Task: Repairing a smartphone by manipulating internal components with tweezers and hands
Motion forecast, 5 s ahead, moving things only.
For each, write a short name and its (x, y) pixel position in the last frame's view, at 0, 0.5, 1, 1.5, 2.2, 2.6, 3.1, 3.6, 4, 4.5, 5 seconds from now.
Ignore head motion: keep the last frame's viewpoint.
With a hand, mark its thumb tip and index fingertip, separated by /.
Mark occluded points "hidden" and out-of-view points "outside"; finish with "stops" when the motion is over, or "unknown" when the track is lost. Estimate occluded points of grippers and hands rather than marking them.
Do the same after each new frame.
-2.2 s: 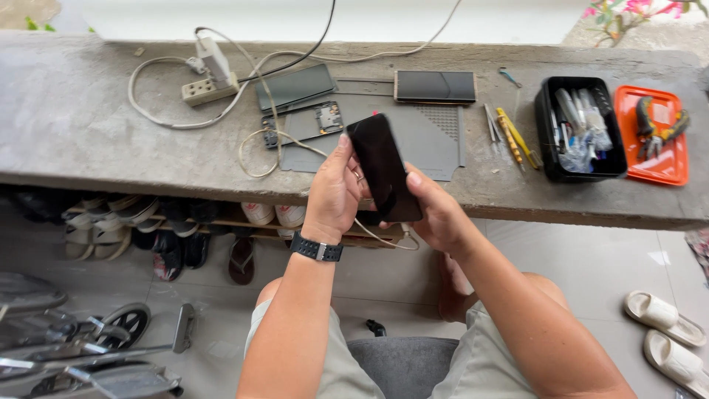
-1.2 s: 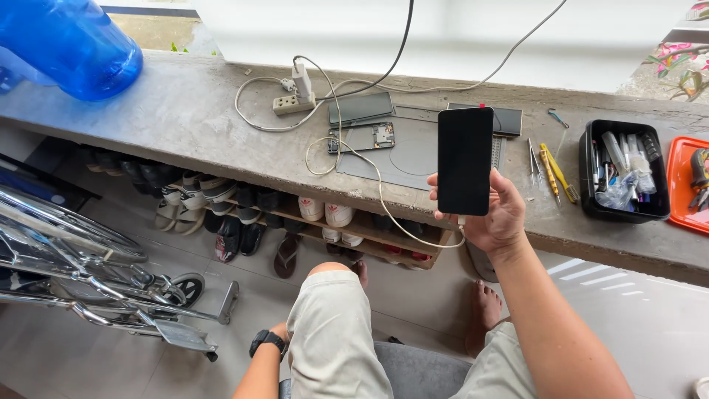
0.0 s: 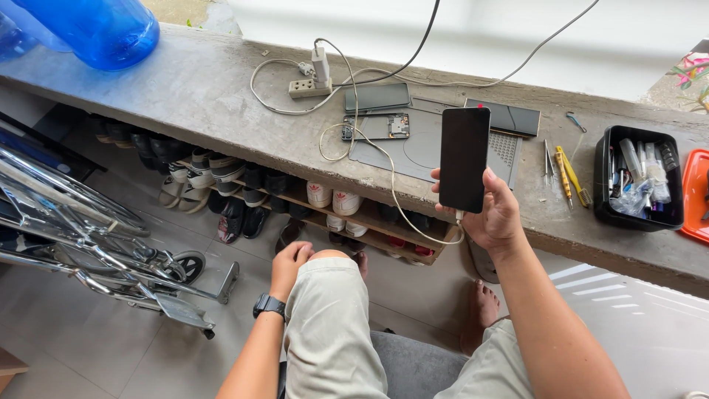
black smartphone with open back: (464, 160) (474, 158) (479, 145) (468, 135) (448, 130) (462, 135) (455, 134) (421, 131) stops
white charging cable: (377, 147) (393, 163) (392, 167) (380, 164) (363, 134) stops
left hand: (309, 248)/(313, 245) (387, 173)/(398, 155) (395, 169)/(392, 167) (386, 161)/(381, 156) (356, 131)/(352, 117) (427, 143)/(428, 139) (454, 132)/(454, 115) (402, 112)/(433, 111) stops
right hand: (489, 168)/(453, 164) (500, 165)/(464, 160) (506, 153)/(465, 148) (491, 143)/(458, 137) (466, 137)/(440, 132) (469, 147)/(456, 140) (446, 160)/(466, 132) (438, 150)/(437, 134) (419, 164)/(414, 146) (447, 161)/(454, 149) (438, 170)/(450, 146)

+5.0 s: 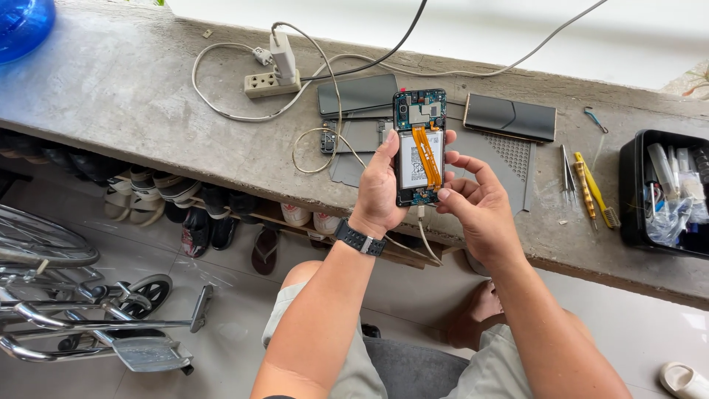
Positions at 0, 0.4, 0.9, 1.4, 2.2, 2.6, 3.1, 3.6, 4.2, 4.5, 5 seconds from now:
black smartphone with open back: (420, 147) (420, 148) (420, 148) (424, 150) (430, 155) (428, 153) (430, 153) (434, 156) (434, 157) (436, 157) (430, 153)
left hand: (395, 129)/(437, 128) (393, 127)/(439, 127) (396, 130)/(440, 127) (400, 129)/(442, 127) (404, 133)/(451, 135) (403, 134)/(449, 136) (405, 131)/(448, 132) (406, 132)/(454, 139) (407, 131)/(457, 142) (409, 132)/(457, 142) (404, 131)/(449, 135)
right hand: (441, 190)/(453, 157) (439, 192)/(451, 155) (440, 192)/(451, 156) (436, 199)/(450, 156) (436, 203)/(454, 162) (436, 201)/(455, 161) (433, 201)/(447, 161) (436, 203)/(449, 165) (437, 208)/(449, 171) (436, 206)/(449, 170) (437, 202)/(446, 163)

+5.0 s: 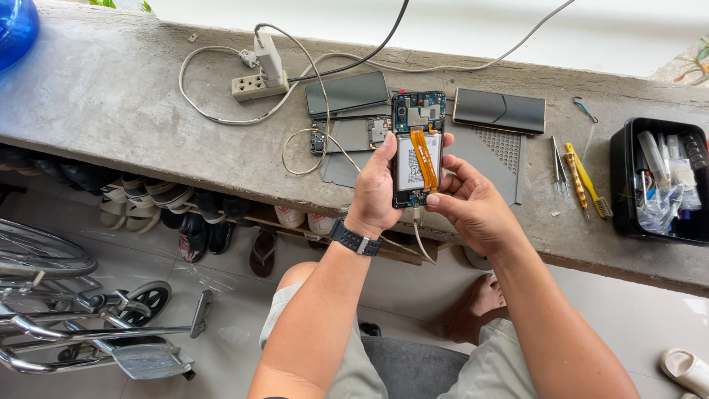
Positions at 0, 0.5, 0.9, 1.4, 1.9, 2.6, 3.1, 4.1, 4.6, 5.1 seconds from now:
black smartphone with open back: (418, 150) (416, 150) (414, 148) (413, 148) (406, 145) (418, 160) (414, 141) (428, 147) (461, 143) (441, 142)
left hand: (391, 129)/(436, 131) (388, 135)/(430, 126) (386, 134)/(429, 125) (386, 133)/(428, 124) (413, 136)/(402, 121) (397, 150)/(438, 115) (413, 138)/(400, 126) (433, 153)/(414, 147) (387, 141)/(388, 126) (280, 170)/(289, 167)
right hand: (427, 198)/(435, 159) (429, 187)/(438, 154) (427, 190)/(451, 146) (443, 179)/(451, 143) (455, 180)/(440, 173) (445, 184)/(431, 177) (448, 173)/(437, 155) (427, 196)/(460, 140) (428, 197)/(473, 129) (420, 185)/(446, 128)

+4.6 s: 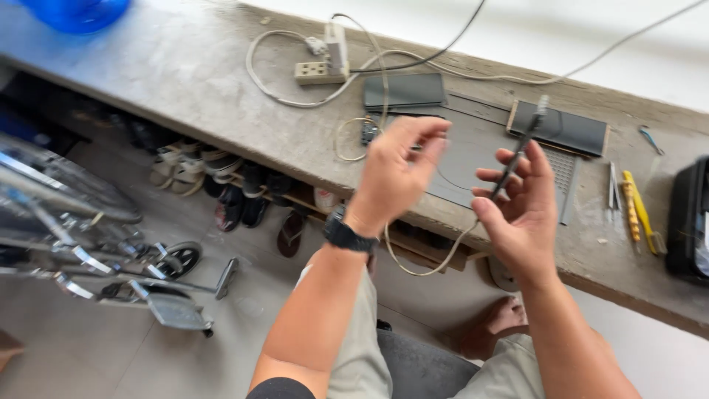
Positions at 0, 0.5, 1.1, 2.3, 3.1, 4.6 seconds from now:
black smartphone with open back: (517, 153) (499, 149) (520, 232) (454, 284) (375, 266) (471, 192)
white charging cable: (383, 127) (383, 127) (354, 165) (392, 231) (359, 156) (359, 156)
left hand: (445, 140)/(448, 126) (327, 156)/(336, 154) (367, 86)/(386, 66) (385, 261)/(406, 214) (364, 247)/(374, 272) (453, 154)/(455, 182)
right hand: (474, 202)/(533, 142) (469, 188)/(506, 136) (550, 244)/(507, 225) (486, 296)/(453, 277) (421, 261)/(384, 256) (504, 208)/(492, 200)

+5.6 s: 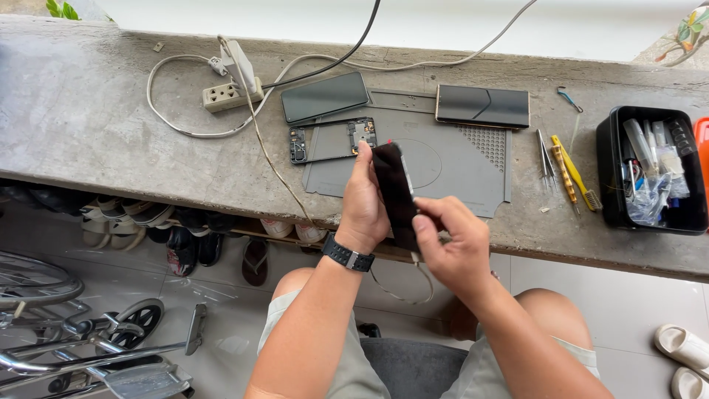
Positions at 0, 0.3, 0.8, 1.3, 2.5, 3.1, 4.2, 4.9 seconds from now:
black smartphone with open back: (397, 197) (374, 214) (390, 217) (388, 220) (386, 223) (390, 224) (382, 219) (388, 220)
left hand: (360, 140)/(391, 156) (367, 146)/(387, 186) (388, 146)/(403, 186) (388, 148)/(418, 190) (381, 150)/(428, 181) (383, 148)/(438, 173) (374, 145)/(402, 187) (374, 145)/(397, 186)
right hand: (420, 215)/(414, 202) (397, 235)/(395, 198) (384, 241)/(393, 182) (383, 243)/(391, 186) (379, 242)/(398, 184) (378, 241)/(399, 184) (516, 177)/(491, 153) (498, 176)/(469, 166)

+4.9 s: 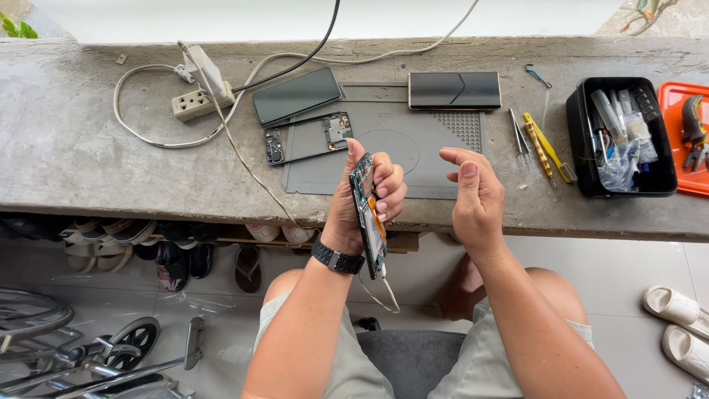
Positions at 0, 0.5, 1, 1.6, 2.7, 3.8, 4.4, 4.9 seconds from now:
black smartphone with open back: (369, 215) (376, 210) (377, 211) (379, 220) stops
metal tweezers: (518, 134) (514, 134) (468, 160) (436, 209) stops
left hand: (347, 141)/(374, 180) (348, 139)/(375, 173) (361, 135)/(382, 174) (368, 142)/(381, 182) (374, 145)/(380, 178) stops
right hand: (472, 160)/(444, 153) (504, 151)/(514, 134) (454, 173)/(453, 159) (406, 206)/(414, 198) (405, 203)/(412, 202) stops

